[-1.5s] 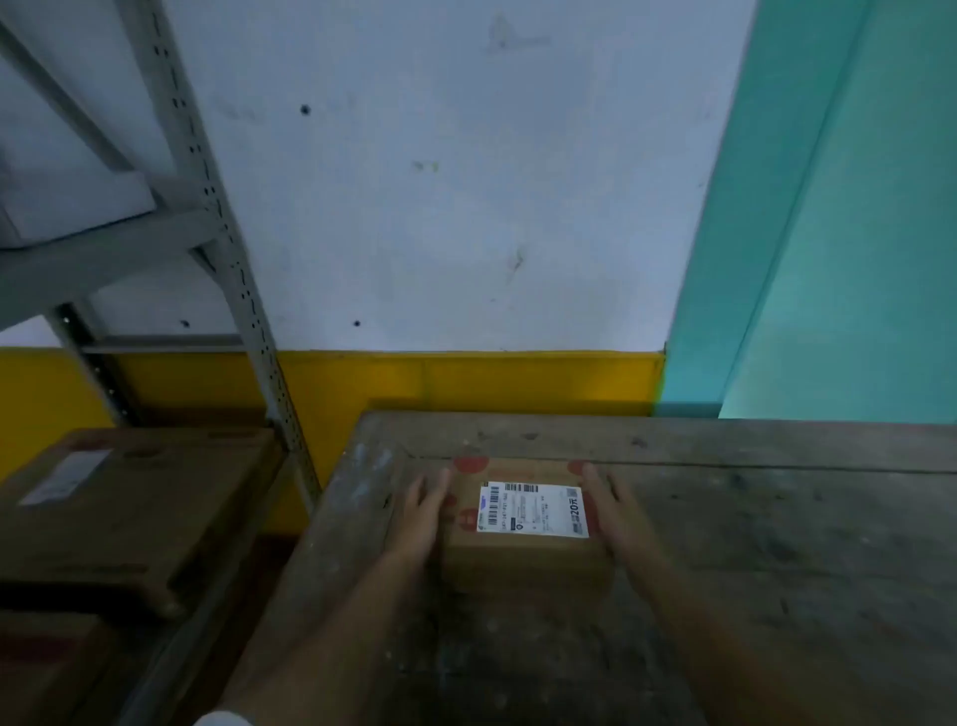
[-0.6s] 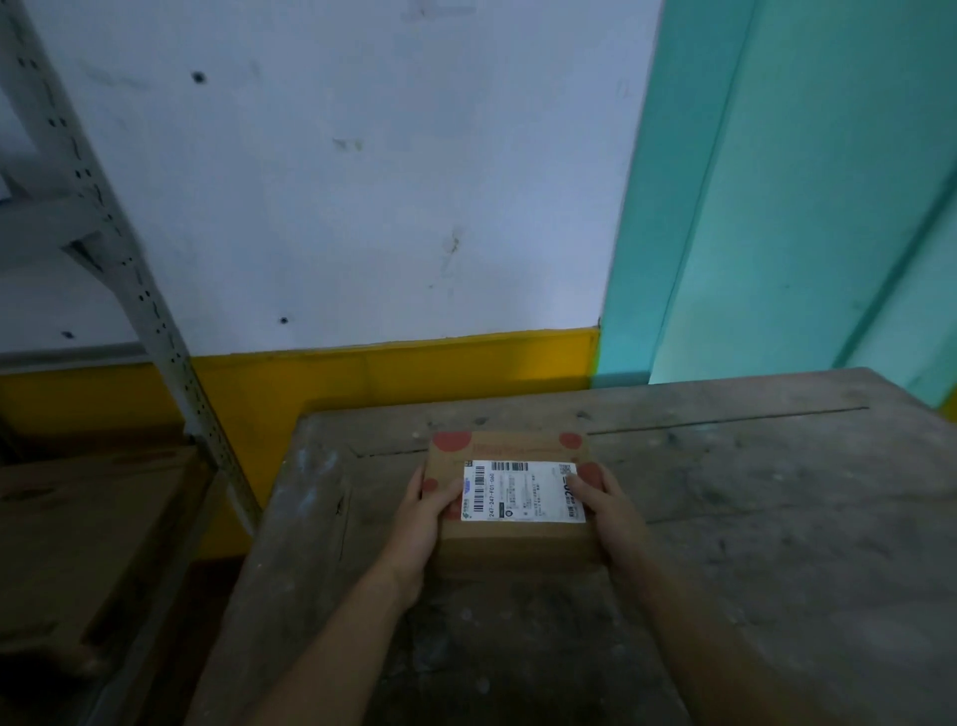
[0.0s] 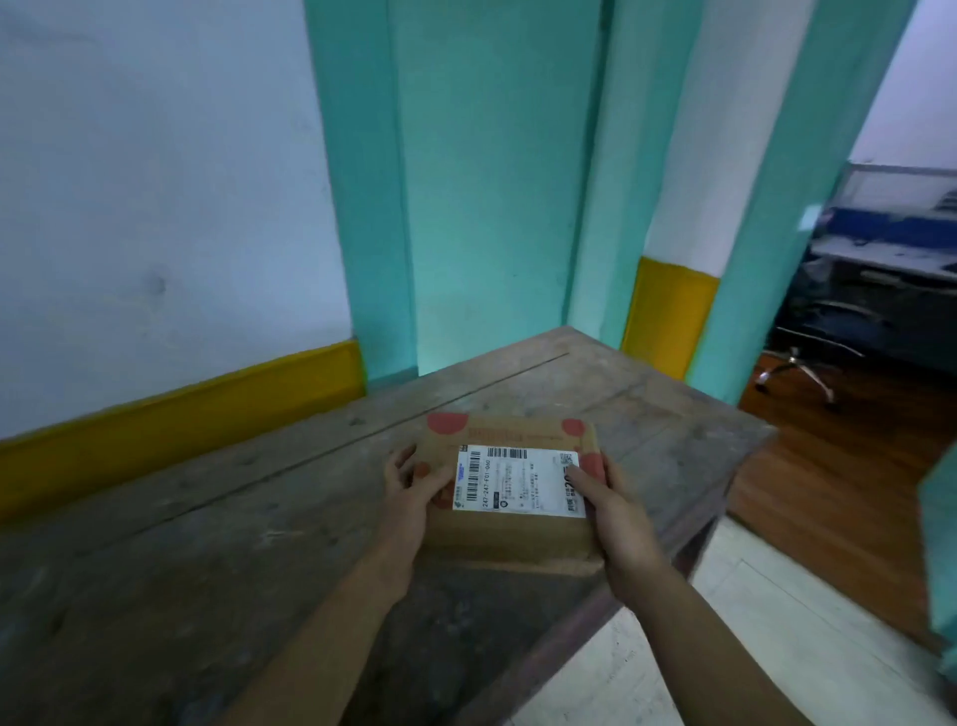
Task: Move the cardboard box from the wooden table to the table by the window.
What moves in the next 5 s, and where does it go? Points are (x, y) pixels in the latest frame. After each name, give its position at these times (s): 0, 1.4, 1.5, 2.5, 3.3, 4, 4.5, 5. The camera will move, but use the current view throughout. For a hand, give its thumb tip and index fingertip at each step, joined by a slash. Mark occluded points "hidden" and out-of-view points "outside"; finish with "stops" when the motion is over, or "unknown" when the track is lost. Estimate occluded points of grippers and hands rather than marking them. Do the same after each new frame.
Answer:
cardboard box with red dots: (508, 491) outside hidden hidden hidden hidden hidden hidden
left hand: (454, 460)/(422, 437) outside outside unknown

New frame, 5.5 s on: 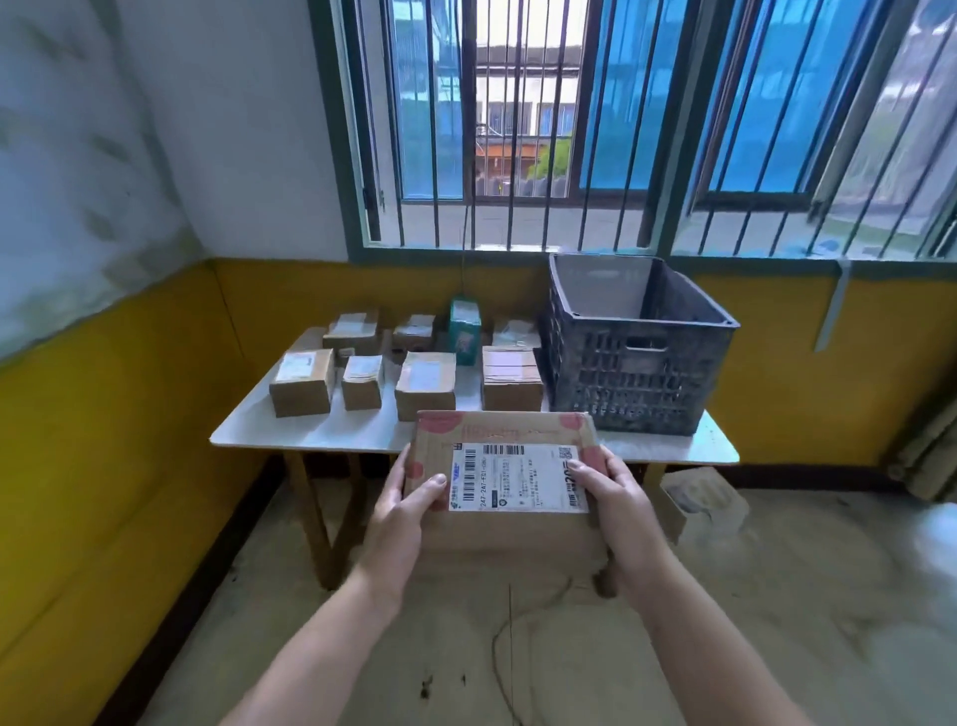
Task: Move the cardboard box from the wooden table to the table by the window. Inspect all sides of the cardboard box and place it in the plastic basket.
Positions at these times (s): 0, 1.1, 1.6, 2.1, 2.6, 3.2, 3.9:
cardboard box with red dots: (508, 488) (474, 286) (483, 276) (485, 278) (480, 277) stops
left hand: (449, 470)/(424, 438) (449, 270)/(439, 272) (462, 267)/(446, 268) (466, 266)/(459, 273) (459, 263)/(459, 271) (444, 249)/(454, 268) (447, 253)/(458, 260)
right hand: (566, 464)/(571, 440) (501, 277)/(504, 273) (496, 265)/(505, 270) (501, 271)/(515, 271) (498, 267)/(504, 272) (496, 258)/(497, 266) (499, 258)/(497, 266)

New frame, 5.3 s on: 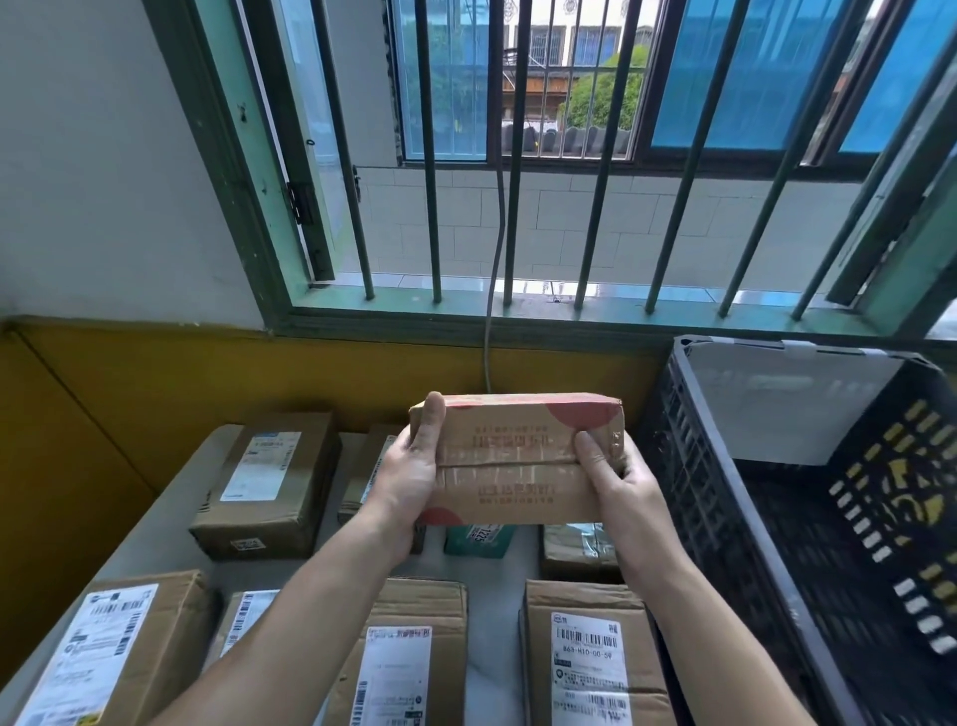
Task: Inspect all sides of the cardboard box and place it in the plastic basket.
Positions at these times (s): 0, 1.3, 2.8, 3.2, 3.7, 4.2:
cardboard box with red dots: (516, 460) (521, 455) (522, 465) (519, 459) (512, 450) (539, 443)
left hand: (434, 397)/(462, 422) (460, 402)/(461, 402) (431, 405)/(456, 415) (447, 406)/(458, 400) (443, 393)/(443, 388) (469, 427)/(465, 441)
right hand: (577, 434)/(572, 415) (581, 455)/(580, 429) (597, 422)/(585, 420) (579, 434)/(581, 426) (580, 446)/(582, 416) (563, 423)/(625, 415)

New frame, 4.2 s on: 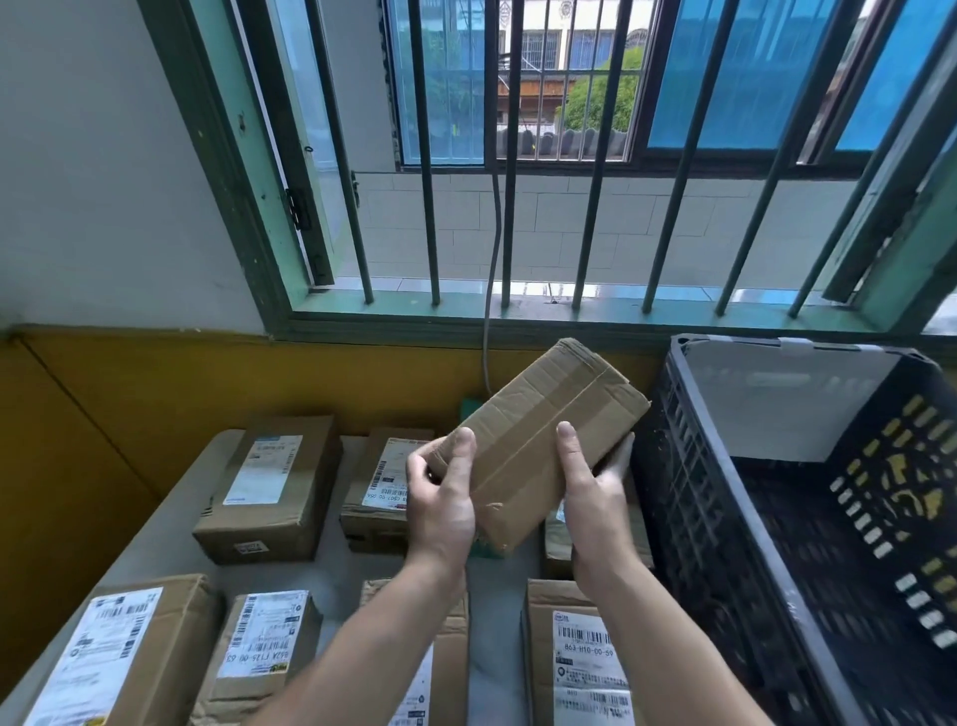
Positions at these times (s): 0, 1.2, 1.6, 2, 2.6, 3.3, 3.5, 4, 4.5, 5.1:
cardboard box with red dots: (535, 442) (514, 460) (516, 457) (518, 442) (525, 421) (517, 431) (513, 437) (512, 431) (520, 416) (513, 416)
left hand: (466, 427)/(462, 441) (474, 400)/(484, 417) (466, 386)/(494, 408) (476, 383)/(506, 392) (501, 384)/(482, 383) (485, 395)/(496, 395) (474, 392)/(496, 392) (469, 381)/(503, 401) (482, 408)/(492, 396) (484, 395)/(451, 382)
right hand: (559, 421)/(620, 413) (534, 428)/(561, 392) (534, 429)/(559, 393) (551, 411)/(555, 385) (558, 430)/(547, 395) (539, 440)/(551, 399) (532, 449)/(552, 401) (530, 438)/(543, 403) (545, 416)/(543, 395) (527, 448)/(534, 419)

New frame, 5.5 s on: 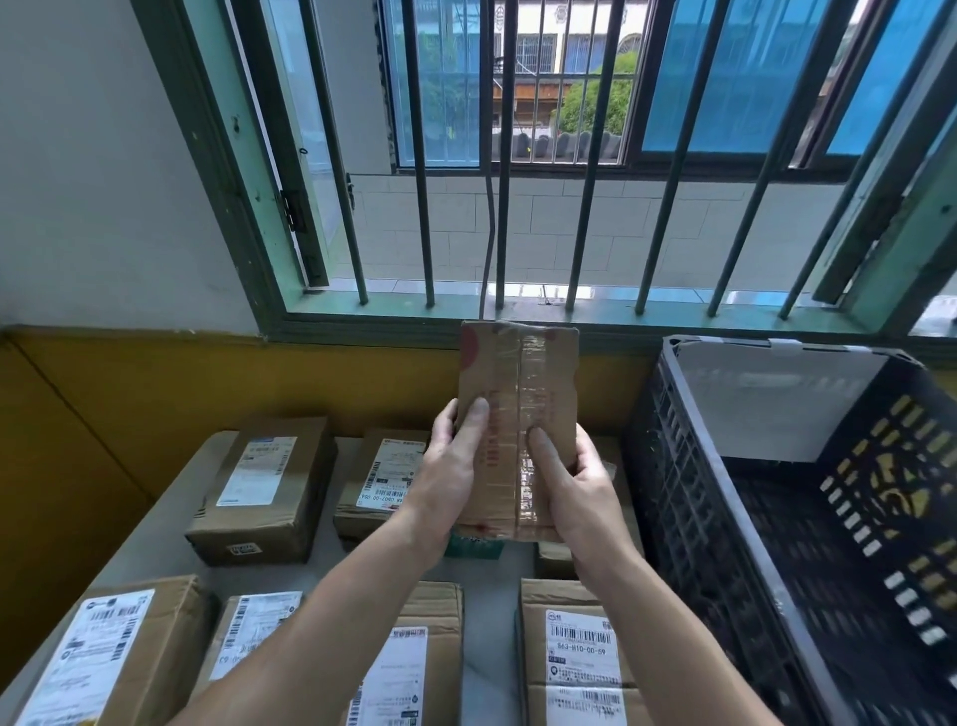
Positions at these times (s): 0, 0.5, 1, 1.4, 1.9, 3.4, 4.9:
cardboard box with red dots: (517, 430) (510, 445) (510, 431) (512, 423) (510, 413) (519, 401) (477, 436)
left hand: (487, 400)/(470, 392) (475, 375)/(470, 383) (465, 386)/(501, 398) (476, 393)/(475, 389) (469, 392)/(474, 384) (446, 426)/(478, 432) (407, 415)/(390, 381)
right hand: (525, 423)/(535, 405) (520, 445)/(545, 403) (542, 412)/(549, 394) (540, 430)/(543, 396) (522, 457)/(550, 398) (585, 433)/(559, 407) (570, 398)/(580, 384)

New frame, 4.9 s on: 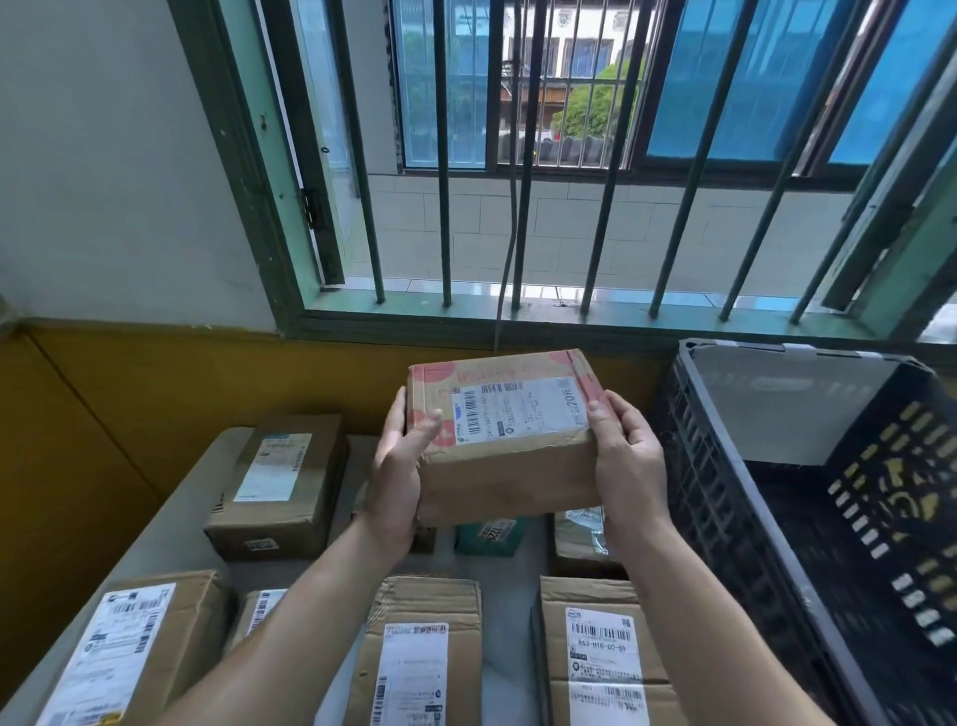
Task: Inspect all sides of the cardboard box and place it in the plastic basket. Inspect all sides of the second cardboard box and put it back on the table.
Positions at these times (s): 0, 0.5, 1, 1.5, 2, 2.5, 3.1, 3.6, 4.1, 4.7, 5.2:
cardboard box with red dots: (505, 434) (584, 389) (904, 370) (854, 434) (790, 474) (788, 489) stops
brown box with taped, slanted label: (583, 537) (583, 537) (583, 537) (583, 537) (583, 537) (583, 537) (583, 537) (583, 537) (583, 537) (599, 504) (586, 502)
left hand: (438, 412)/(416, 379) (507, 368)/(479, 328) (792, 358)/(772, 312) (804, 406)/(743, 381) (733, 466)/(690, 451) (745, 473)/(703, 464) (775, 367)/(786, 352) (596, 436)/(602, 428) (555, 553)/(529, 528) (576, 553)/(542, 533) (563, 533)/(540, 523)
right hand: (597, 398)/(604, 385) (678, 351)/(681, 334) outside (923, 415)/(911, 408) (853, 474)/(842, 469) (848, 489)/(840, 483) (803, 386)/(794, 365) (617, 401)/(613, 386) (611, 551)/(617, 530) (627, 555)/(645, 532) (623, 546)/(643, 538)

